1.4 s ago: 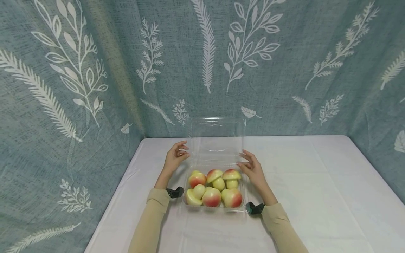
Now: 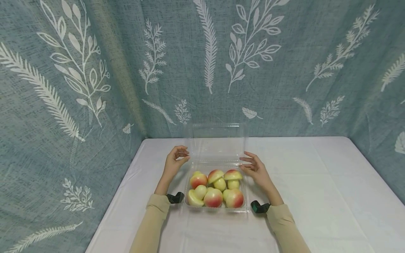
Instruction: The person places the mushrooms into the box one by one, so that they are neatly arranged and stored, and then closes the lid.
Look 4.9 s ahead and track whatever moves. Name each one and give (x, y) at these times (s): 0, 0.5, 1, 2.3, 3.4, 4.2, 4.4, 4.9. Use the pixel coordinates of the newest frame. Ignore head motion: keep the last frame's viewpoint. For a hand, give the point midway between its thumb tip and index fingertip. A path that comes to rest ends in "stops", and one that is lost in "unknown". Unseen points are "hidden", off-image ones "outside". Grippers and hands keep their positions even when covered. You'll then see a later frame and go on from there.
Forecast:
clear plastic box lid: (217, 142) (217, 143) (216, 143) (217, 146) (216, 155) (217, 166) (217, 170) (218, 178)
left hand: (181, 152) (180, 154) (180, 152) (180, 155) (176, 157) (178, 162) (178, 164) (180, 167)
right hand: (234, 159) (234, 160) (235, 159) (238, 157) (241, 159) (241, 162) (240, 163) (239, 169)

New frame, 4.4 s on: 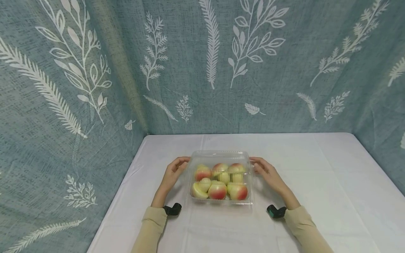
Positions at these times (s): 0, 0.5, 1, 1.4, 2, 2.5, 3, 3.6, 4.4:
clear plastic box lid: (220, 167) (220, 174) (220, 178) stops
left hand: (181, 161) (182, 164) (183, 167) (183, 168) (183, 171) (182, 175) (181, 179) stops
right hand: (243, 160) (241, 165) (241, 168) (241, 170) (242, 174) (243, 176) (243, 179) (242, 181) (241, 183)

